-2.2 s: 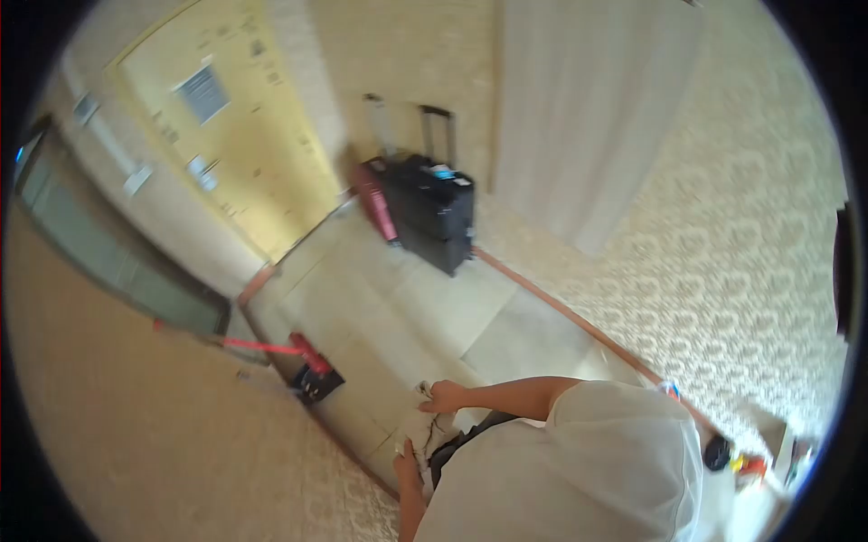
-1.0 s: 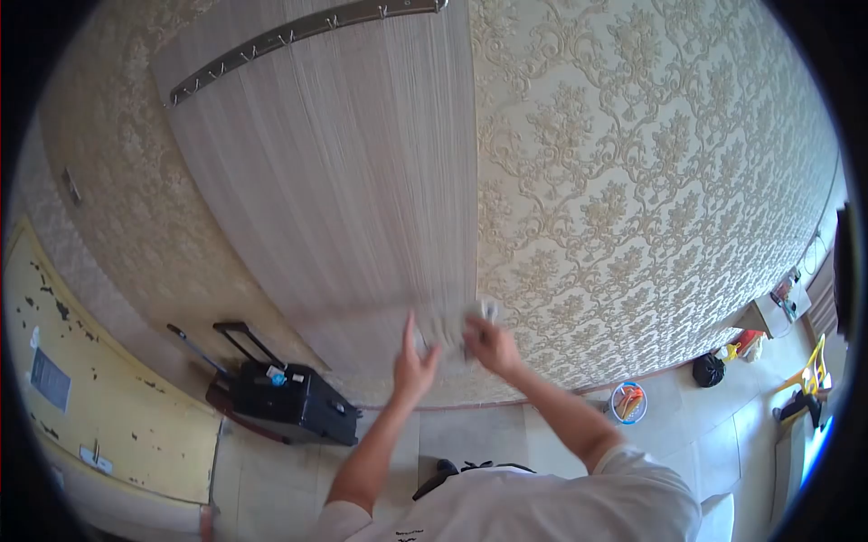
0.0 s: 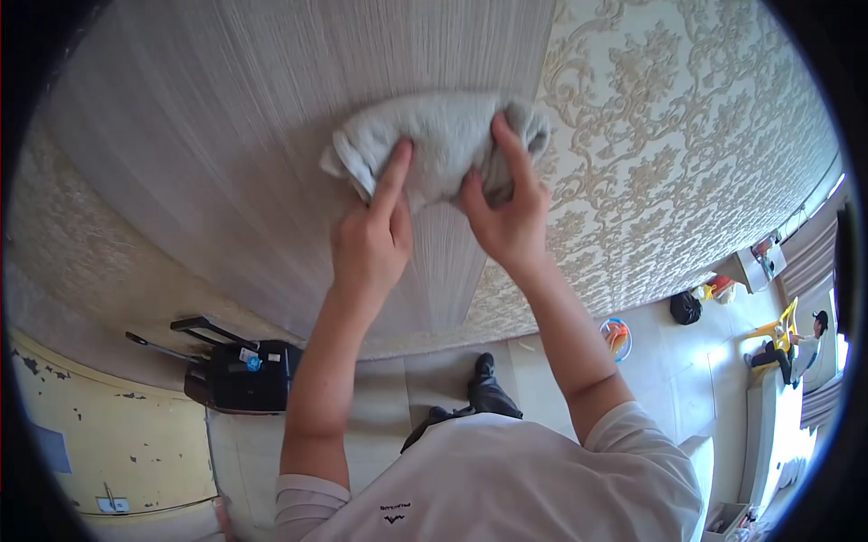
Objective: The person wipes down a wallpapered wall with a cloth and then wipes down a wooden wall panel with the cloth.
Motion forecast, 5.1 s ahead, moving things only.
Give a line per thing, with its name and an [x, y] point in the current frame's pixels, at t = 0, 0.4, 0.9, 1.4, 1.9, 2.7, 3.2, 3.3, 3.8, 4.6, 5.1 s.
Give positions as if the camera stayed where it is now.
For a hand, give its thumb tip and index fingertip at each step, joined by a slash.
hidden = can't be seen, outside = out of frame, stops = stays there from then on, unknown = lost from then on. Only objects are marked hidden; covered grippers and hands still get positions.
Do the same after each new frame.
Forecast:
off-white folded cloth: [437, 146] [445, 276] [450, 297] [454, 290] [450, 328] [448, 331] [446, 335] [451, 341] [451, 309] [454, 307] [453, 284]
left hand: [401, 194]/[406, 143] [428, 308]/[428, 279] [429, 300]/[431, 285] [430, 310]/[430, 285] [433, 333]/[429, 317] [409, 337]/[428, 339] [423, 334]/[428, 333] [430, 337]/[436, 336] [444, 322]/[436, 317] [442, 311]/[436, 311] [437, 292]/[430, 286]
right hand: [475, 170]/[500, 118] [460, 295]/[471, 263] [472, 291]/[481, 277] [467, 304]/[475, 274] [465, 325]/[467, 310] [434, 369]/[421, 356] [484, 330]/[481, 335] [488, 322]/[475, 334] [468, 314]/[467, 317] [471, 308]/[469, 309] [470, 291]/[468, 285]

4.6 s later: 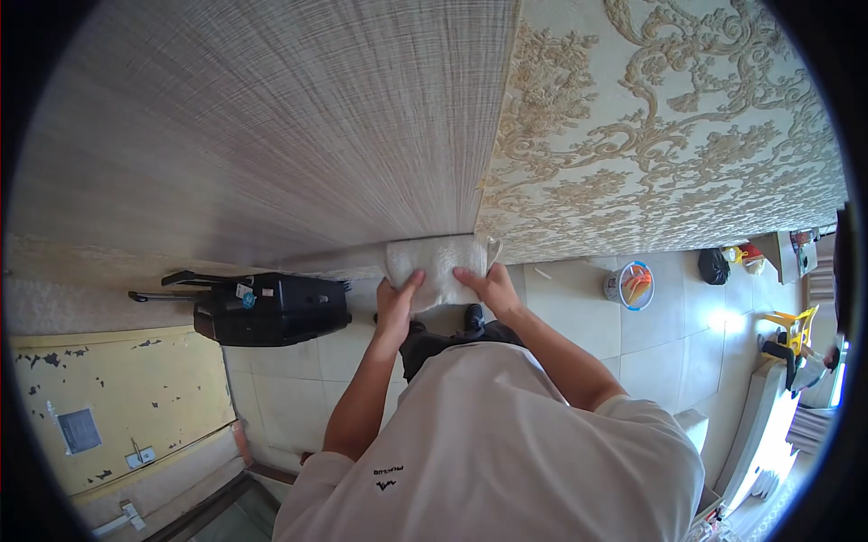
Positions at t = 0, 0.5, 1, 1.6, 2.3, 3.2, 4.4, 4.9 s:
off-white folded cloth: [438, 267] [432, 244] [438, 265] [424, 239] [416, 266] [437, 270] [156, 265] [24, 268]
left hand: [421, 272]/[418, 266] [411, 253]/[405, 242] [423, 269]/[422, 271] [395, 250]/[383, 235] [393, 280]/[392, 269] [423, 272]/[421, 270] [136, 274]/[151, 251] unknown
right hand: [457, 273]/[456, 270] [453, 257]/[453, 245] [455, 265]/[455, 271] [449, 258]/[451, 246] [435, 283]/[440, 269] [452, 278]/[460, 280] [143, 287]/[154, 270] unknown

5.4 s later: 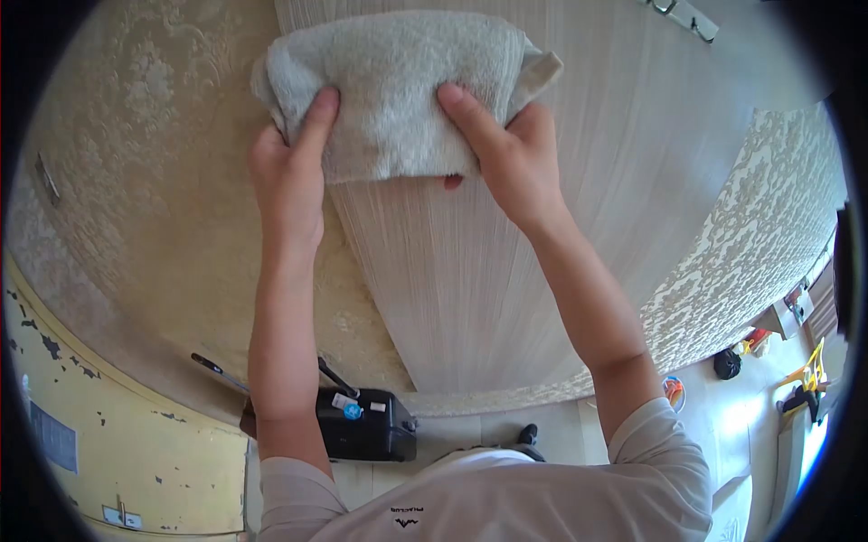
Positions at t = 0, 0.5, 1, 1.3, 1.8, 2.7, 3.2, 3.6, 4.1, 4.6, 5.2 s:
off-white folded cloth: [400, 95] [430, 316] [446, 377] [449, 383] [444, 313] [473, 216] [468, 346] [467, 388] [466, 371] [466, 368] [425, 393]
left hand: [324, 91]/[334, 94] [402, 320]/[398, 318] [430, 378]/[427, 379] [430, 381]/[429, 389] [407, 298]/[410, 303] [443, 225]/[424, 233] [447, 351]/[444, 347] [454, 392]/[448, 395] [442, 369]/[438, 374] [447, 370]/[444, 369] [423, 404]/[434, 402]
right hand: [449, 89]/[442, 101] [455, 321]/[457, 314] [458, 381]/[464, 381] [462, 382]/[465, 393] [472, 306]/[469, 312] [513, 234]/[514, 223] [489, 351]/[492, 343] [479, 393]/[486, 399] [485, 374]/[489, 385] [482, 370]/[484, 372] [425, 400]/[442, 396]

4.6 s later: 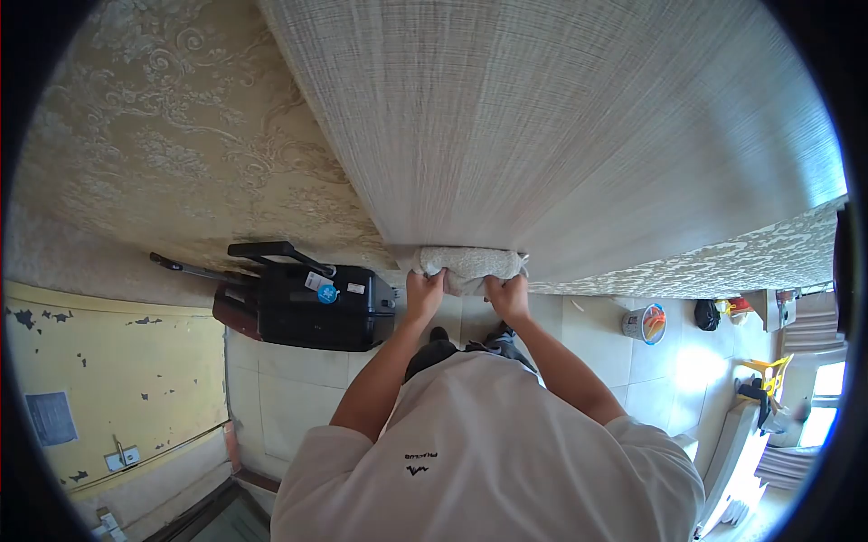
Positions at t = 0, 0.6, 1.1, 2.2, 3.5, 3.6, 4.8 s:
off-white folded cloth: [468, 267] [413, 288] [454, 272] [562, 283] [576, 285] [587, 288] [395, 296]
left hand: [444, 267]/[441, 264] [409, 298]/[422, 296] [451, 277]/[459, 275] [541, 288]/[544, 288] [566, 291]/[567, 294] [575, 290]/[575, 295] [379, 305]/[377, 307]
right hand: [489, 274]/[489, 275] [414, 305]/[434, 298] [462, 285]/[479, 276] [568, 282]/[579, 297] [592, 295]/[598, 297] [603, 296]/[610, 298] [414, 292]/[428, 289]

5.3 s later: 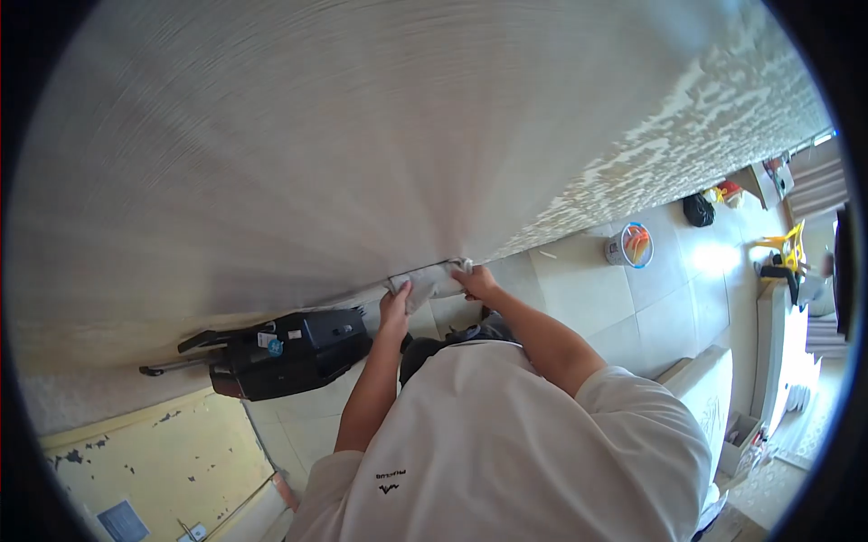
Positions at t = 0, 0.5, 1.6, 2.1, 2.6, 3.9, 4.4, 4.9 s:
off-white folded cloth: [429, 280] [500, 260] [486, 266] [504, 254] [522, 238] [536, 243] [504, 239] [504, 258]
left hand: [406, 281]/[406, 279] [467, 268]/[464, 261] [472, 269]/[461, 279] [468, 259]/[464, 263] [496, 253]/[473, 243] [510, 257]/[476, 247] [487, 248]/[457, 238] [504, 268]/[491, 267]
right hand: [451, 273]/[461, 281] [533, 258]/[522, 249] [506, 264]/[514, 258] [534, 247]/[530, 238] [555, 237]/[552, 220] [568, 242]/[569, 208] [529, 237]/[530, 228] [523, 253]/[525, 251]

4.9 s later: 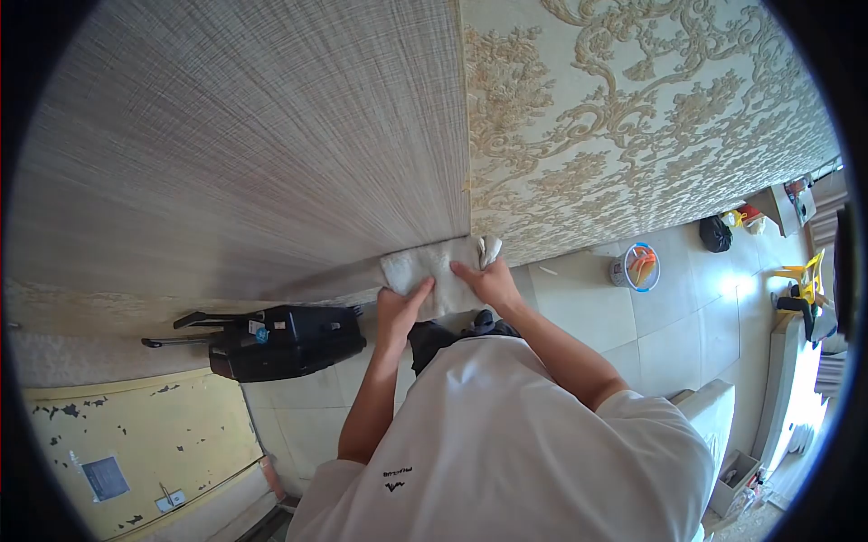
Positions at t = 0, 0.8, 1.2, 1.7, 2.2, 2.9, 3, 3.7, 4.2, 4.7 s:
off-white folded cloth: [437, 271] [423, 248] [447, 285] [399, 252] hidden [343, 194] [373, 229] [434, 255] [415, 219] [436, 255]
left hand: [431, 282]/[424, 279] [414, 263]/[400, 251] [439, 285]/[432, 289] [375, 271]/[363, 260] unknown
right hand: [455, 268]/[465, 266] [441, 255]/[446, 238] [460, 281]/[477, 280] [432, 260]/[445, 226] unknown

